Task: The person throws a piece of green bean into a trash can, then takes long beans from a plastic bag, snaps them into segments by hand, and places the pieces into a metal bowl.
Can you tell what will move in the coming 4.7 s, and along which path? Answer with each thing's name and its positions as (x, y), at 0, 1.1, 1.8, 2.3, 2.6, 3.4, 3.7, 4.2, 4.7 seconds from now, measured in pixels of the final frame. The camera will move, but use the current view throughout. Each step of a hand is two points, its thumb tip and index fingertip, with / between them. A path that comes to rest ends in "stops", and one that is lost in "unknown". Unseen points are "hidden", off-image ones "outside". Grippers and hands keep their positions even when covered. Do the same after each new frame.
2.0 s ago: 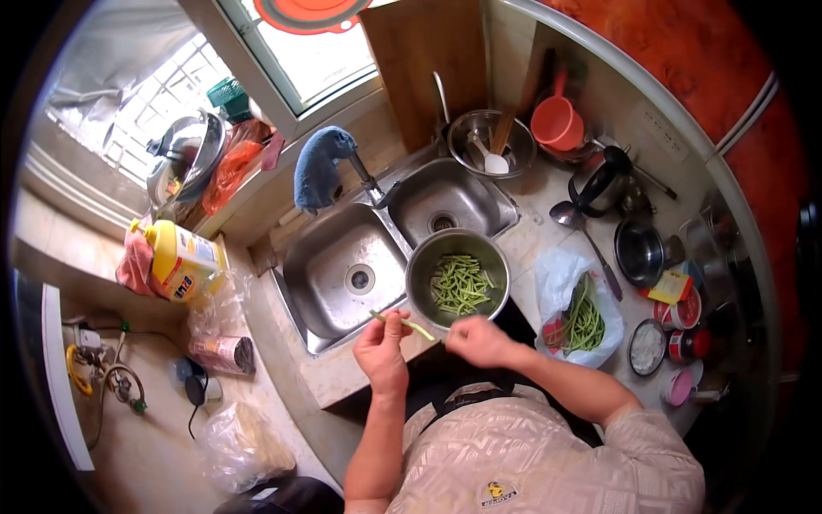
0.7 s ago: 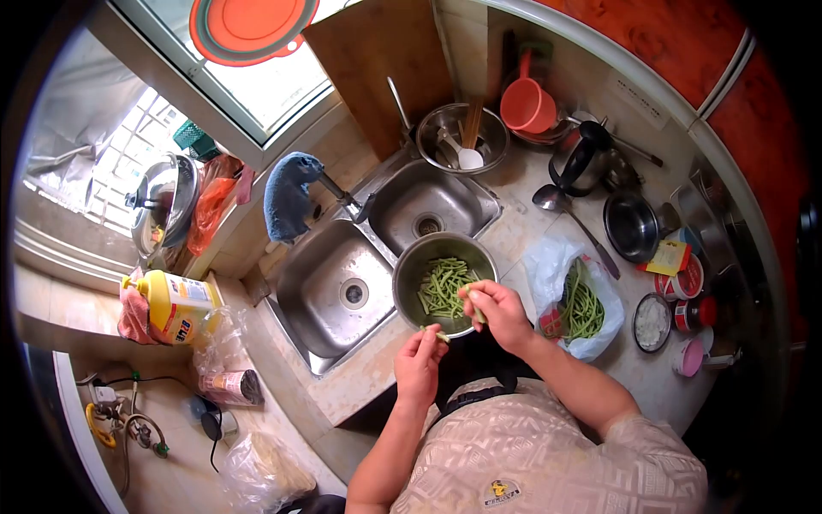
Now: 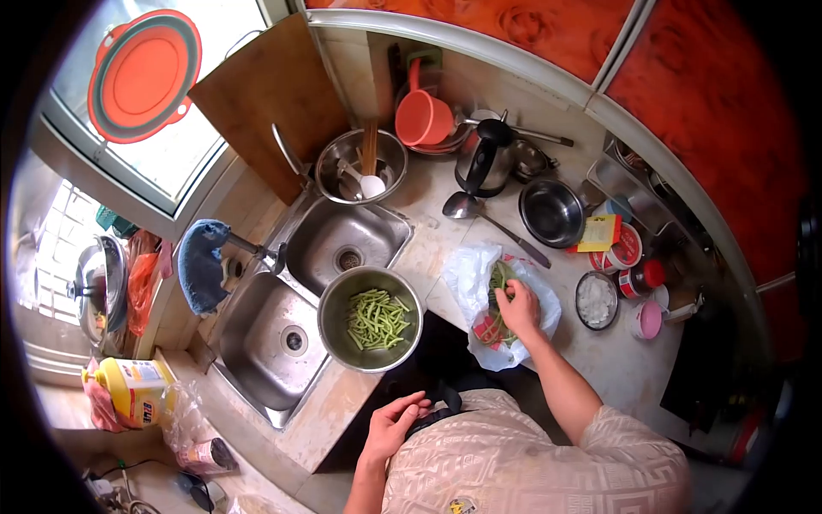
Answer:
bunch of long green beans: hidden hidden (555, 286) (563, 287) (546, 310) (347, 405) (329, 425) (301, 441) (306, 452)
left hand: (417, 407)/(421, 394) (426, 398)/(429, 387) (446, 388)/(450, 377) (488, 403)/(498, 390) (508, 412)/(522, 370) (299, 407)/(329, 395) (280, 408)/(306, 411) (238, 411)/(251, 426) (236, 416)/(253, 438)
right hand: (501, 292)/(510, 286) (526, 303)/(531, 295) (558, 285)/(559, 282) (572, 274)/(567, 278) (567, 293)/(553, 298) (403, 412)/(396, 411) (385, 433)/(384, 436) (413, 433)/(412, 442) (400, 420)/(407, 438)

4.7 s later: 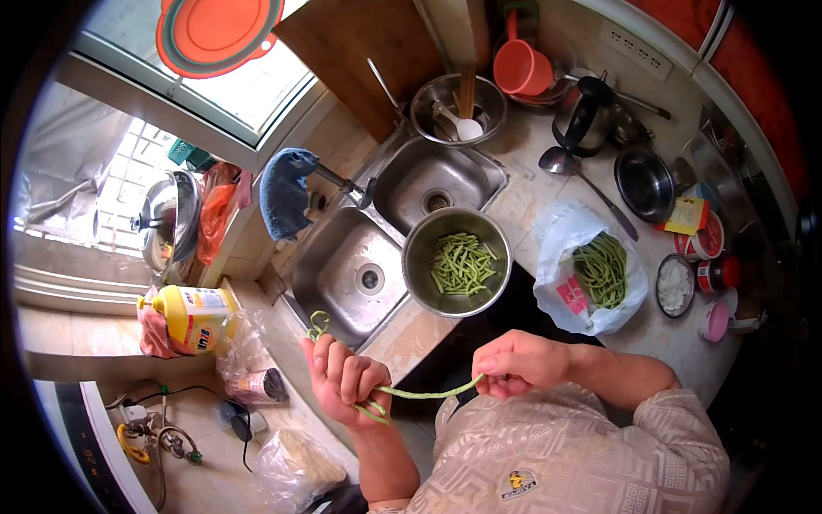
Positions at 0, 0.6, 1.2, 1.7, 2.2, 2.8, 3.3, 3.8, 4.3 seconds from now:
bunch of long green beans: (375, 389) (384, 393) (398, 386) (384, 376) (397, 362) (408, 361) (382, 377) (408, 365) (395, 361)
left hand: (304, 344)/(319, 368) (318, 349)/(333, 369) (344, 353)/(365, 368) (336, 342)/(357, 356) (360, 320)/(383, 341) (369, 329)/(399, 347) (347, 347)/(373, 365) (411, 348)/(417, 361) (404, 370)/(406, 358)
right hand: (483, 366)/(485, 388) (490, 357)/(482, 372) (496, 348)/(495, 361) (522, 325)/(517, 324) (475, 372)/(467, 373) (453, 354)/(452, 365) (463, 331)/(462, 342) (448, 380)/(449, 386) (459, 372)/(460, 379)

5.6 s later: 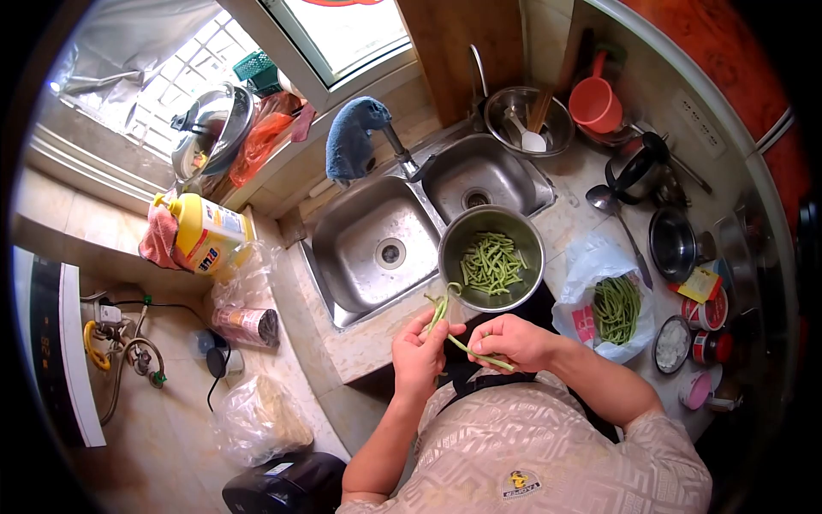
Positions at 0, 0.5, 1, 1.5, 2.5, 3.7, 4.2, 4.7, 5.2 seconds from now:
bunch of long green beans: (444, 329) (438, 318) (415, 312) (455, 312) (437, 328) (411, 304) (467, 315) (449, 324) (456, 314)
left hand: (443, 320)/(439, 309) (438, 313)/(437, 314) (424, 316)/(419, 321) (452, 319)/(452, 338) (444, 328)/(448, 333) (443, 316)/(441, 318) (484, 322)/(488, 314) (438, 309)/(455, 311) (458, 307)/(469, 310)
right hand: (473, 346)/(476, 358) (477, 341)/(476, 351) (495, 300)/(490, 306) (470, 336)/(471, 347) (476, 341)/(468, 354) (485, 281)/(475, 282) (493, 301)/(476, 323) (530, 327)/(524, 329) (487, 349)/(484, 358)

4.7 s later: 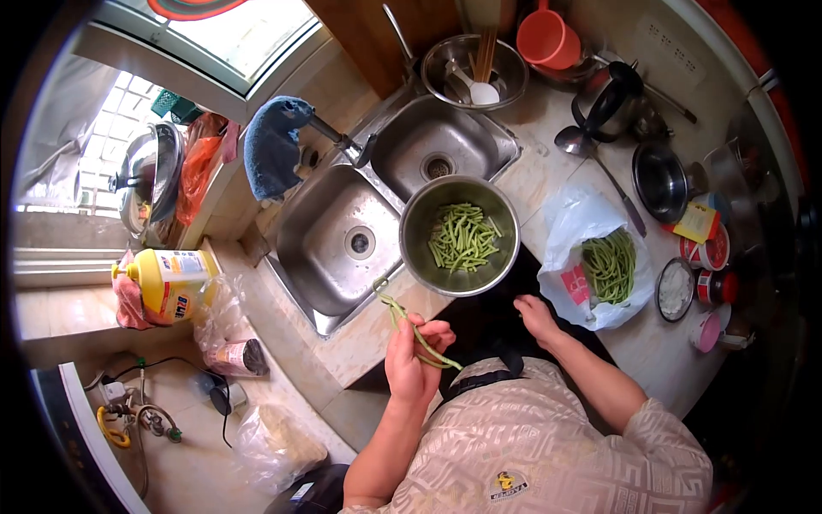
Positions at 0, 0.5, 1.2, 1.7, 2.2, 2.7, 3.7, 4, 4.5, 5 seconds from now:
bunch of long green beans: (416, 335) (422, 324) (406, 327) (416, 330) (399, 342) (420, 337) (427, 346) (408, 344) (419, 340) (383, 347)
left hand: (400, 321)/(419, 321) (421, 317)/(435, 315) (412, 331)/(412, 315) (427, 327)/(429, 313) (416, 349)/(423, 336) (429, 345)/(441, 330) (434, 360)/(434, 336) (436, 364)/(426, 338) (432, 355)/(428, 349) (393, 357)/(404, 357)
right hand: (516, 300)/(511, 303) (464, 355)/(464, 362) (506, 295)/(496, 307) (484, 338)/(483, 352) (475, 316)/(474, 327) (459, 355)/(455, 371) (443, 338)/(443, 356) (444, 347)/(444, 348) (450, 356)/(448, 354) (464, 277)/(453, 277)

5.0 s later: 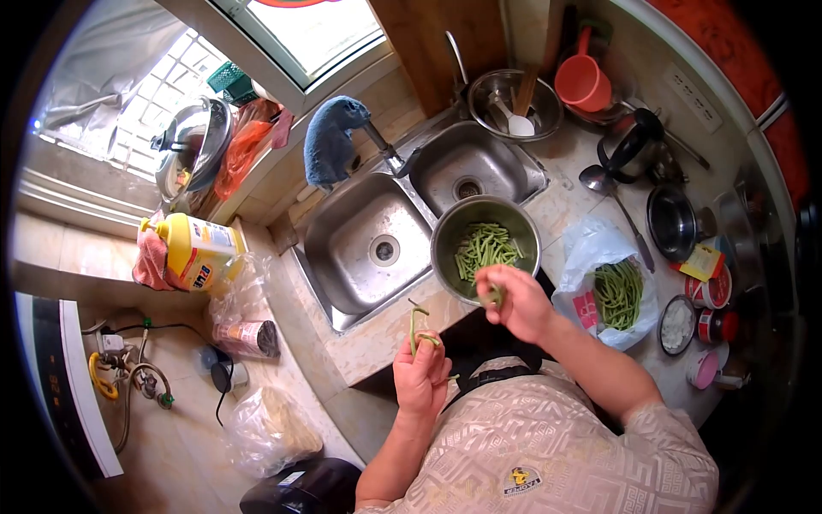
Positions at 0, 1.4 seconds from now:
bunch of long green beans: (415, 330) (443, 321)
left hand: (424, 340)/(433, 342) (437, 326)/(459, 307)
right hand: (494, 278)/(484, 278) (472, 346)/(468, 339)

